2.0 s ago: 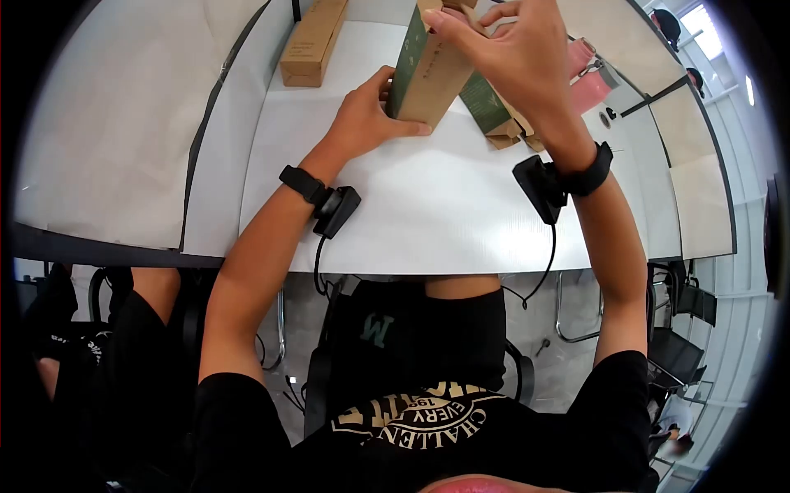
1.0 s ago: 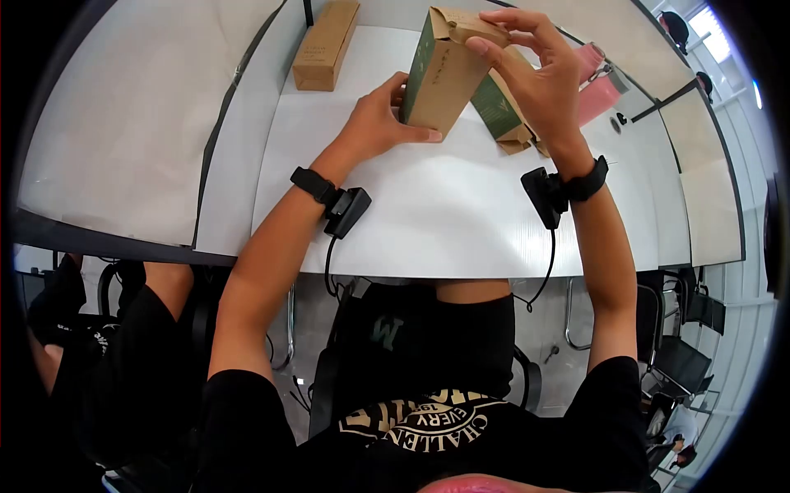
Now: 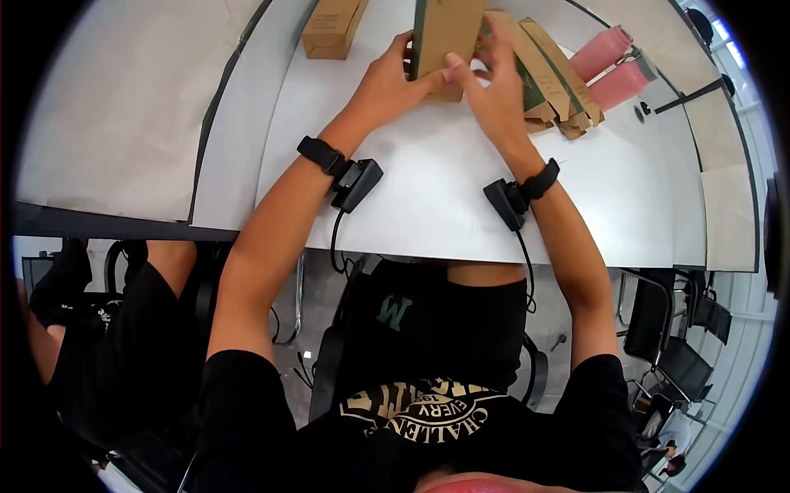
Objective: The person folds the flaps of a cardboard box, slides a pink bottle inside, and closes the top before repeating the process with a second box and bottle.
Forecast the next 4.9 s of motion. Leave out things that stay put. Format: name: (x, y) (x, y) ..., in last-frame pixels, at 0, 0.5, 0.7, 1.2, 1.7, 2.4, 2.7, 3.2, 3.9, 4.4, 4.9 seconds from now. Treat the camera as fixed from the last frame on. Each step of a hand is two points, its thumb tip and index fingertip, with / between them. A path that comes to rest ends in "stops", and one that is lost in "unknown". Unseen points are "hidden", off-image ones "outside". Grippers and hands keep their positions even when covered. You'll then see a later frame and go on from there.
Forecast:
brown and green cardboard box: (447, 37) (410, 34) (408, 38) (392, 18) (383, 19) stops
brown and green cardboard box: (528, 71) (528, 71) (528, 71) (528, 71) (528, 71) (536, 76) (530, 73) (494, 51) (494, 41) (529, 60) (575, 153)
left hand: (451, 77)/(418, 40) (401, 39)/(385, 35) (380, 32)/(367, 22) (365, 37)/(351, 22) (395, 40)/(398, 40) (436, 66)/(433, 63) (435, 61)/(432, 53) (447, 68)/(430, 57) (478, 99)/(466, 76) (480, 112)/(479, 50) (470, 77)/(482, 90)
right hand: (457, 53)/(478, 23) (412, 72)/(436, 38) (409, 75)/(435, 33) (403, 59)/(416, 21) (612, 75)/(612, 72) (512, 107)/(554, 78) (522, 100)/(548, 80) (547, 85)/(566, 68) (510, 106)/(519, 78) (498, 116)/(520, 64) (511, 104)/(544, 66)

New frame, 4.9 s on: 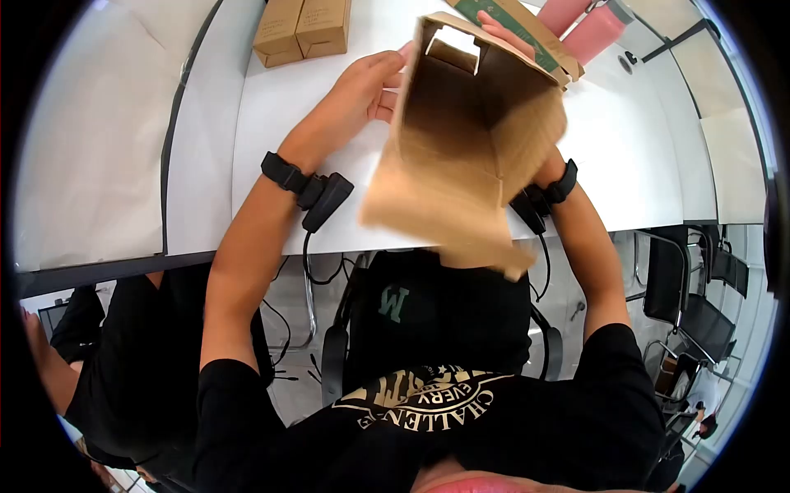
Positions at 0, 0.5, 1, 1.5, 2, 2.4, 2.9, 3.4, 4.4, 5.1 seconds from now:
brown and green cardboard box: (475, 129) (475, 119) (454, 89) (337, 20) (306, 38) (319, 17) (302, 17) (394, 26) (410, 45) (396, 69)
pink bottle with grey cap: (596, 33) (596, 33) (596, 33) (596, 33) (621, 29) (501, 27) (500, 13) (506, 50) stops
left hand: (410, 58)/(431, 68) (409, 43)/(438, 64) (381, 42)/(424, 40) (270, 17)/outside (246, 24)/(290, 6) (302, 16)/(306, 4) (335, 19)/(294, 6) (389, 64)/outside (392, 48)/(388, 9) (374, 37)/(389, 14)
right hand: (463, 77)/(486, 27) (440, 90)/(452, 27) (445, 58)/(440, 8) (573, 27)/(620, 40) (577, 23)/(622, 31) (478, 31)/(516, 2) (474, 32)/(507, 15) (390, 73)/outside (439, 40)/(437, 23) (425, 60)/(422, 30)

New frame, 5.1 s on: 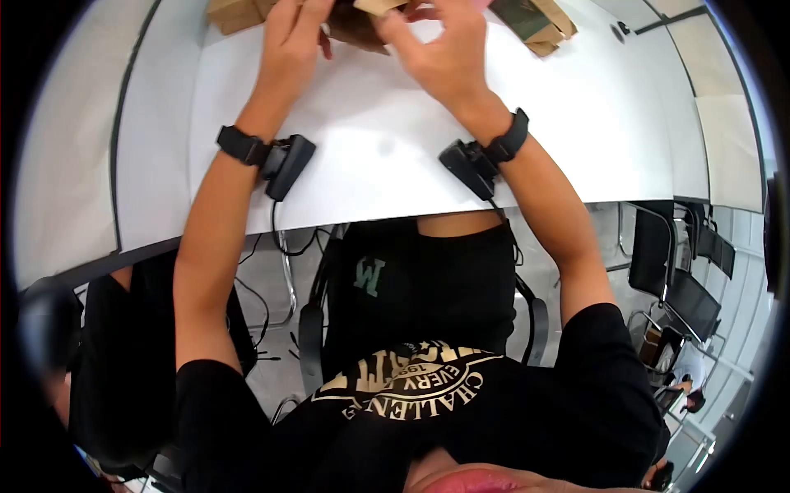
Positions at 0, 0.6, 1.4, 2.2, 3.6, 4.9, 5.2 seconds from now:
brown and green cardboard box: (364, 22) outside outside outside outside stops
left hand: outside (347, 37)/outside (368, 17)/outside (358, 10)/outside outside (371, 18)/outside (360, 1)/outside
right hand: (394, 6)/outside outside (400, 4)/outside (377, 16)/outside (387, 17)/outside outside outside

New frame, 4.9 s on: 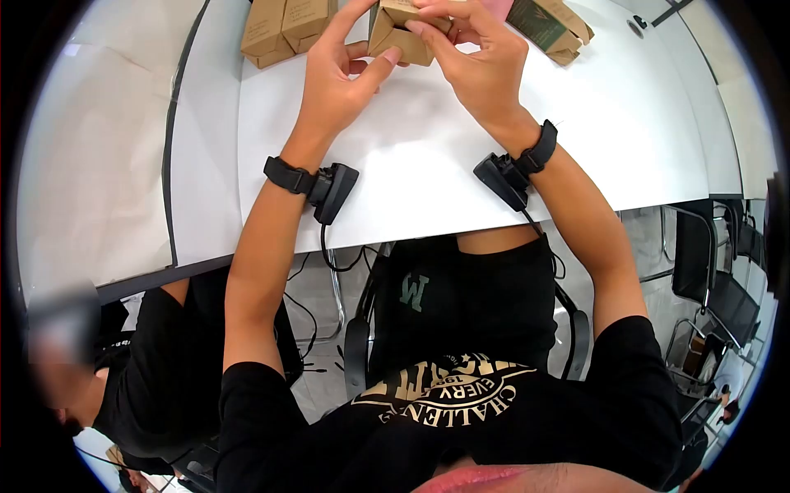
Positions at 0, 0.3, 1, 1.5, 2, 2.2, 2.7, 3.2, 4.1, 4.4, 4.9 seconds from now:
brown and green cardboard box: (406, 31) (409, 28) outside outside outside outside outside outside (399, 2) (402, 0) (392, 13)
pink bottle with grey cap: (497, 9) (497, 9) outside outside outside hidden outside hidden hidden hidden hidden
left hand: (394, 50)/outside (381, 35)/outside (404, 61)/(368, 22) (393, 61)/(352, 31) (398, 68)/(360, 32) (397, 72)/(365, 33) (401, 73)/(370, 34) (404, 80)/(374, 35) (408, 76)/(382, 28) (406, 60)/(366, 15) (373, 31)/(365, 17)
right hand: (422, 21)/(427, 6) (425, 8)/outside outside outside unknown

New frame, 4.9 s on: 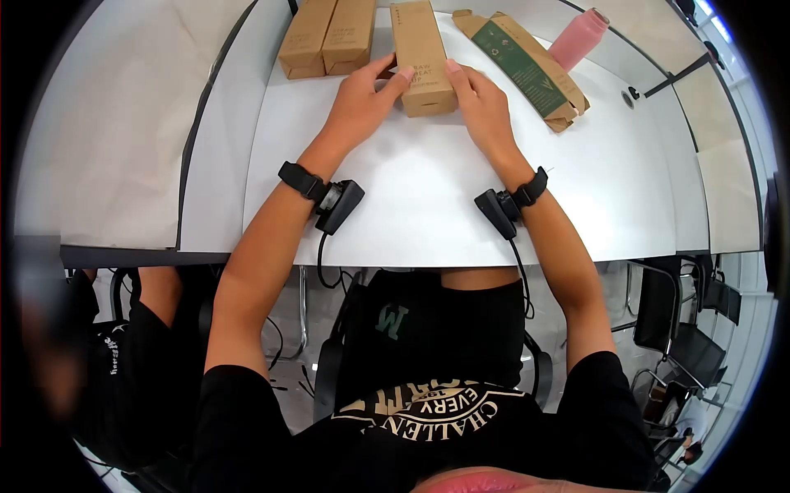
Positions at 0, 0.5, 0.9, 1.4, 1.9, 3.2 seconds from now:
brown and green cardboard box: (421, 57) (390, 28) (390, 28) (390, 28) hidden hidden
brown and green cardboard box: (525, 68) (525, 68) (524, 59) (557, 71) (433, 38) (395, 64)
left hand: (408, 71)/(401, 56) (406, 70)/(401, 69) (405, 66)/(406, 69) (415, 68)/(413, 69) (433, 98)/(412, 46) (410, 61)/(411, 63)
right hand: (443, 72)/(453, 61) (418, 66)/(422, 47) (534, 78)/(565, 61) (526, 64)/(551, 43) (448, 102)/(444, 74) (436, 122)/(443, 64)

